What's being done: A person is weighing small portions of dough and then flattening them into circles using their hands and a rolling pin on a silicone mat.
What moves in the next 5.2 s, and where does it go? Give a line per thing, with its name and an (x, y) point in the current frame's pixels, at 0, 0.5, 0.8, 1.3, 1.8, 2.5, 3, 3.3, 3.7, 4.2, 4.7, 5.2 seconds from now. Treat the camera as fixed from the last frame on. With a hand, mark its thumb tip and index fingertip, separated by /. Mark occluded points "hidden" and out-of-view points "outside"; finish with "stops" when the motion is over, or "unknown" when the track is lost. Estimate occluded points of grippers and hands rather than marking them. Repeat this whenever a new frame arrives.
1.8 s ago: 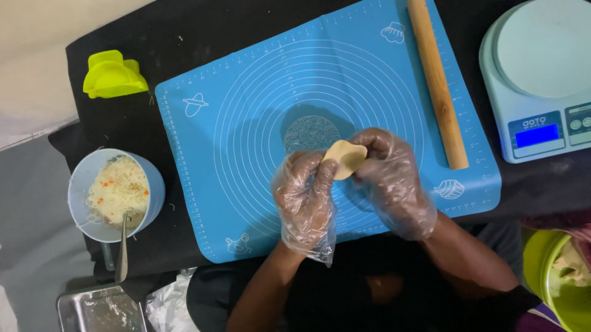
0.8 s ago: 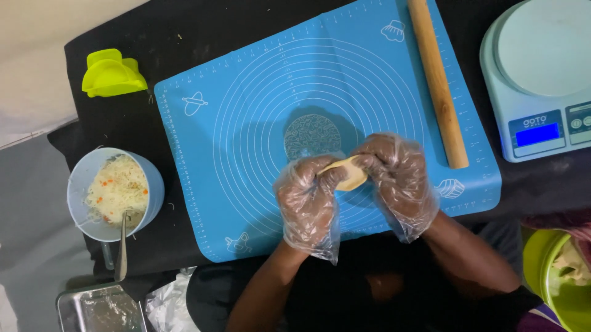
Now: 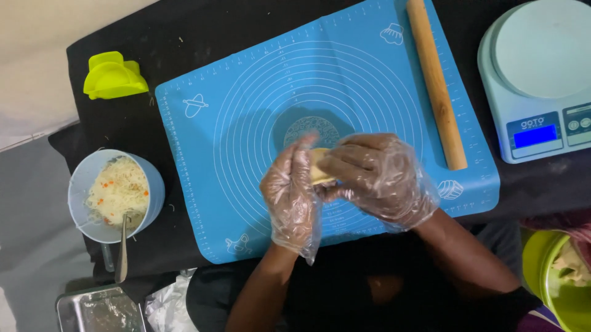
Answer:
small piece of pale dough: (320, 166) (351, 173) (344, 174) (341, 163) (344, 165) (344, 159) (324, 153) (333, 163) (336, 165) (347, 166) (354, 166) (358, 171)
left hand: (307, 153)/(309, 134) (347, 167)/(341, 173) (341, 164)/(334, 180) (331, 162)/(327, 172) (335, 163)/(331, 165) (336, 162)/(335, 169) (323, 154)/(331, 150) (342, 159)/(338, 160) (352, 168)/(342, 166) (349, 166)/(342, 172) (359, 171)/(348, 168) (367, 178)/(354, 172)
right hand: (328, 195)/(330, 143) (352, 157)/(351, 162) (339, 164)/(347, 165) (323, 179)/(329, 150) (340, 165)/(339, 154) (342, 156)/(345, 135) (329, 172)/(331, 174) (321, 176)/(328, 145) (339, 174)/(342, 167) (338, 177)/(335, 153) (342, 169)/(345, 164) (359, 149)/(362, 164)

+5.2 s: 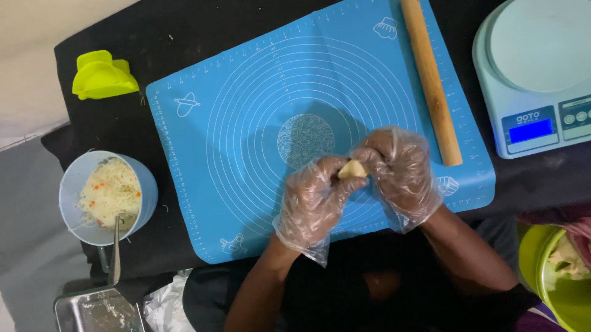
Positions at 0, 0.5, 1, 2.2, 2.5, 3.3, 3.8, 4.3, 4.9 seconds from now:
small piece of pale dough: (353, 170) (344, 171) (344, 162) (339, 164) (337, 162) (315, 151) (340, 153) (319, 154) (338, 157)
left hand: (361, 176)/(349, 170) (356, 171)/(342, 175) (345, 167)/(335, 159) (356, 170)/(337, 151) (329, 167)/(327, 163) (339, 164)/(329, 144) (342, 161)/(343, 151) (335, 168)/(327, 148) (337, 163)/(328, 135)
right hand: (353, 147)/(357, 162) (344, 153)/(344, 168) (340, 150)/(349, 158) (340, 156)/(350, 153) (336, 170)/(326, 149) (332, 161)/(323, 131) (333, 155)/(334, 138) (326, 160)/(338, 178) (330, 162)/(334, 152)

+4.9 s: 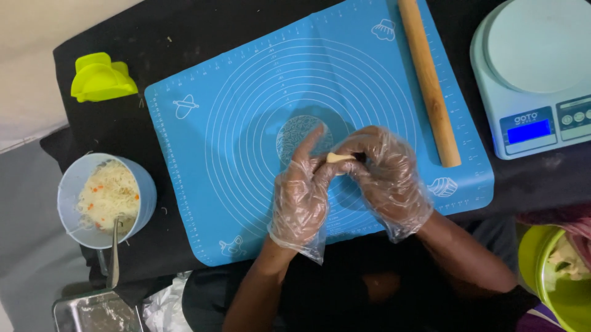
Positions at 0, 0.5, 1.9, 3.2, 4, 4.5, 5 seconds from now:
small piece of pale dough: (338, 158) (343, 158) (358, 163) (306, 135) (310, 150) (314, 148) (313, 165)
left hand: (337, 164)/(328, 136) (335, 162)/(332, 158) (350, 166)/(347, 163) (295, 144)/(293, 143) (298, 143)/(294, 138) (316, 156)/(295, 130) (309, 162)/(305, 158)
right hand: (330, 163)/(334, 153) (334, 172)/(338, 157) (340, 169)/(348, 165) (304, 127)/(310, 120) (307, 140)/(310, 137) (301, 152)/(315, 138) (301, 165)/(308, 153)

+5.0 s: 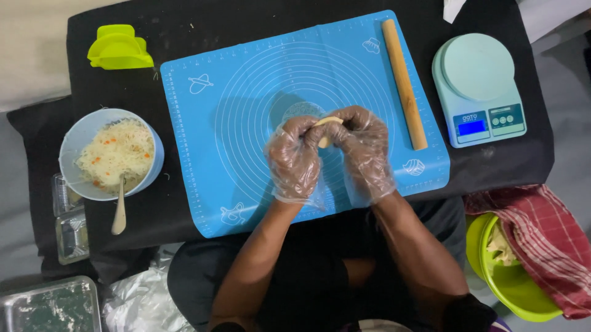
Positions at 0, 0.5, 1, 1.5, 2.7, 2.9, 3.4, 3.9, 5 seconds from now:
small piece of pale dough: (326, 126) (321, 130) (318, 120) (317, 128) (322, 123) (319, 126) (302, 120) stops
wooden rolling pin: (404, 84) (404, 84) (404, 84) (404, 84) (404, 84) (404, 84) (404, 84) (404, 84) (326, 114)
left hand: (323, 123)/(318, 123) (314, 119)/(311, 118) (312, 115)/(308, 110) (311, 115)/(311, 122) (328, 121)/(318, 113) (323, 120)/(313, 112) (300, 119)/(291, 113) (290, 117)/(284, 112) (296, 100)/(280, 84)
right hand: (319, 122)/(323, 116) (322, 111)/(323, 112) (324, 121)/(327, 118) (316, 119)/(315, 116) (318, 129)/(326, 122) (317, 116)/(321, 119) (307, 114)/(311, 114) (361, 92)/(379, 76) (326, 111)/(331, 90)

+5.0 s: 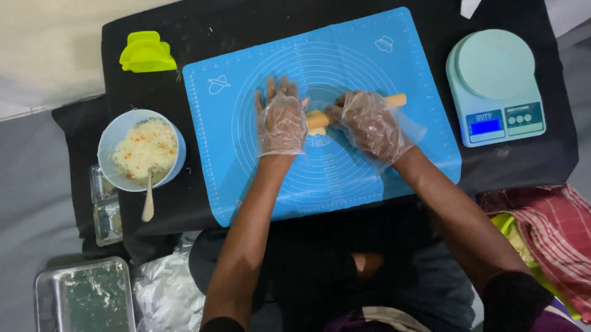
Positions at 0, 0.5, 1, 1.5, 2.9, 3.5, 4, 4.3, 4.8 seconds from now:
wooden rolling pin: (336, 114) (333, 108) (331, 103) (332, 110) (335, 125) (337, 124) (340, 132) (343, 142) (347, 131)
left hand: (307, 100)/(292, 84) (302, 94)/(284, 61) (297, 86)/(278, 54) (301, 94)/(282, 63) (312, 115)/(291, 85) (317, 112)/(307, 122) (311, 108)/(308, 108) (307, 110)/(304, 112) (299, 108)/(292, 106)
right hand: (336, 111)/(342, 90) (326, 88)/(325, 57) (330, 94)/(323, 53) (331, 88)/(328, 58) (327, 110)/(330, 77) (328, 108)/(331, 77) (327, 132)/(333, 93) (334, 148)/(329, 111) (338, 137)/(334, 106)

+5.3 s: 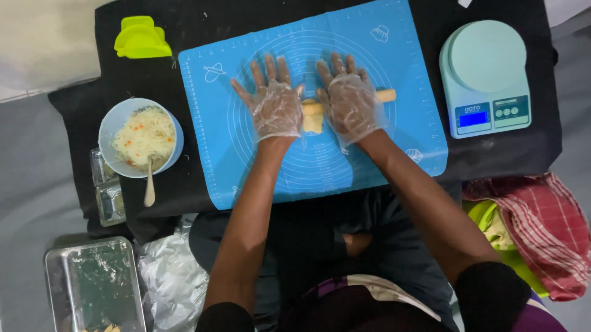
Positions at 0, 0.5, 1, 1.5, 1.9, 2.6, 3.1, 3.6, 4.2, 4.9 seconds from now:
wooden rolling pin: (327, 106) (324, 96) (321, 89) (325, 110) (323, 98) (319, 79) (319, 78) (320, 100) (321, 101) (322, 119)
left hand: (302, 86)/(279, 57) (296, 71)/(271, 41) (290, 58)/(263, 30) (298, 96)/(273, 68) (296, 77)/(268, 49) (282, 40)/(259, 13) (291, 55)/(272, 31) (302, 63)/(285, 39) (300, 81)/(277, 49) (298, 100)/(281, 70)
right hand: (318, 89)/(321, 61) (319, 70)/(316, 36) (317, 56)/(313, 21) (321, 94)/(322, 61) (327, 74)/(318, 40) (322, 51)/(321, 10) (307, 77)/(311, 61) (302, 89)/(306, 68) (301, 101)/(311, 56) (301, 153)/(311, 87)

